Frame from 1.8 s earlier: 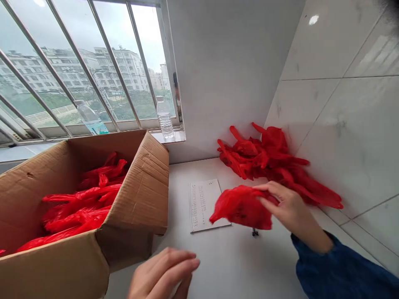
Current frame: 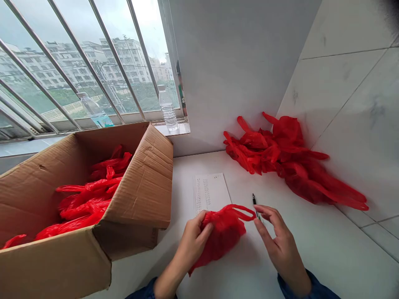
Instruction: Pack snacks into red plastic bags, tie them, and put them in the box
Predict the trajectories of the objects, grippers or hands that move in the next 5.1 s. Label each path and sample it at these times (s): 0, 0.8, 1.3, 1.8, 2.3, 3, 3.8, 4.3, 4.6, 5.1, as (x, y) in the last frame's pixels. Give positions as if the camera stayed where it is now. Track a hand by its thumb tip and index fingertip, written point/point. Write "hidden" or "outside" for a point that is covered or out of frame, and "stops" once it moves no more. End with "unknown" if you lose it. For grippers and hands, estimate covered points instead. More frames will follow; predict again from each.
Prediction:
red plastic bag of snacks: (221, 234) (220, 238) (213, 237) (222, 226) (217, 237) (214, 236) (218, 236) (223, 236) (225, 226) (230, 230)
left hand: (214, 221)/(213, 229) (211, 211)/(216, 209) (216, 222)/(211, 223) (221, 238)/(220, 216) (217, 223)/(223, 227) (203, 215)/(207, 221) (200, 214)/(203, 217) (211, 219)/(214, 207) (189, 197)/(190, 199) (207, 260)/(222, 252)
right hand: (256, 222)/(254, 209) (237, 234)/(231, 221) (235, 237)/(230, 225) (242, 233)/(237, 227) (229, 228)/(227, 230) (240, 232)/(240, 239) (252, 223)/(252, 230) (248, 224)/(247, 212) (271, 203)/(270, 207) (272, 211)/(276, 205)

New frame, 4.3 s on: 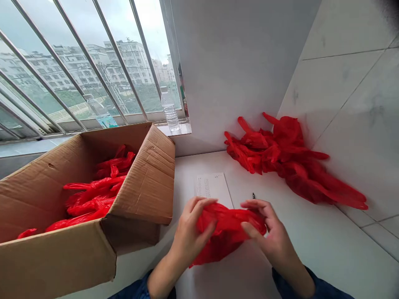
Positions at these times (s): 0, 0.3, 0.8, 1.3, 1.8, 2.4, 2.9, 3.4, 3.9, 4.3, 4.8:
red plastic bag of snacks: (223, 233) (224, 223) (229, 226) (222, 235) (215, 226) (216, 234) (216, 233) (220, 236) (223, 233) (226, 231) (229, 236)
left hand: (211, 217)/(214, 205) (190, 195)/(191, 197) (207, 253)/(221, 247) (215, 276)/(212, 275) (211, 229)/(203, 239) (201, 251)/(195, 222) (198, 235)/(213, 223) (216, 258)/(234, 246) (223, 251)/(218, 222) (190, 242)/(191, 218) (179, 250)/(176, 228)
right hand: (247, 222)/(247, 211) (270, 201)/(269, 205) (270, 208)/(274, 203) (233, 232)/(235, 229) (233, 215)/(225, 203) (246, 241)/(223, 224) (243, 231)/(231, 236) (245, 238)/(235, 246) (246, 229)/(232, 230) (252, 214)/(252, 209) (264, 209)/(268, 217)

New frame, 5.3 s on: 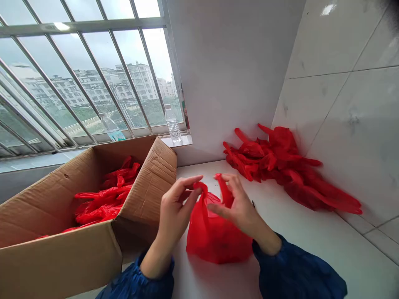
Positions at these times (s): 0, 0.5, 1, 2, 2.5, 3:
red plastic bag of snacks: (217, 232) (212, 223) (212, 223) (213, 223) (208, 208) (212, 206)
left hand: (199, 191)/(202, 180) (209, 194)/(212, 188) (211, 194)/(211, 197) (190, 190)/(196, 190) (180, 186)/(186, 185) (220, 206)/(213, 192)
right hand: (211, 201)/(216, 180) (214, 174)/(207, 185) (213, 196)/(210, 201) (243, 203)/(252, 206) (250, 202)/(261, 206) (224, 205)/(216, 198)

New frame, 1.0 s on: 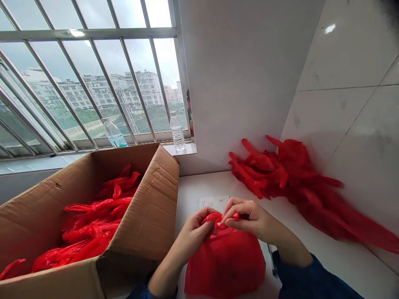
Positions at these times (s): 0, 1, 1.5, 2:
red plastic bag of snacks: (224, 260) (225, 257) (218, 234) (220, 230)
left hand: (222, 219)/(222, 221) (197, 211)/(204, 210) (186, 204)/(191, 202) (230, 232)/(222, 211)
right hand: (226, 223)/(223, 229) (261, 233)/(272, 238) (268, 230)/(281, 237) (235, 229)/(224, 219)

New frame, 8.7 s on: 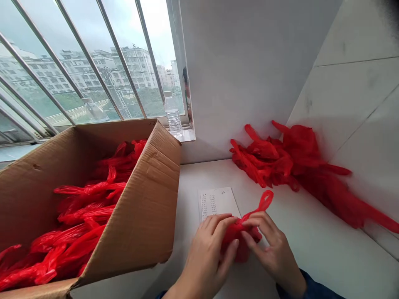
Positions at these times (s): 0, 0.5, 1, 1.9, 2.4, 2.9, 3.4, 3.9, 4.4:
red plastic bag of snacks: (241, 240) (234, 243) (285, 295) (233, 234) (229, 232) (229, 238) (230, 239) (227, 231) (230, 238)
left hand: (236, 243)/(242, 223) (228, 236)/(233, 232) outside (226, 229)/(238, 224) (222, 223)/(228, 215) (228, 232)/(230, 233) (230, 236)/(232, 238) (215, 209)/(216, 214) (219, 207)/(228, 209)
right hand: (246, 231)/(242, 229) (245, 232)/(242, 233) (280, 237)/(284, 260) (274, 236)/(269, 237) (243, 228)/(239, 222) (241, 232)/(239, 236) (241, 236)/(243, 241) (253, 220)/(250, 211) (253, 218)/(246, 222)

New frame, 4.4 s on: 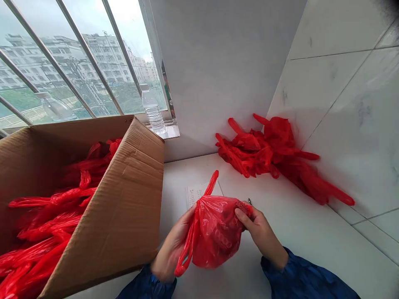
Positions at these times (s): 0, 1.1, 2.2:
red plastic bag of snacks: (216, 231) (207, 226) (215, 220)
left hand: (204, 203)/(214, 203) (214, 219)/(219, 217) (208, 217)/(213, 210)
right hand: (236, 209)/(230, 214) (224, 222)/(222, 218) (226, 220)/(222, 213)

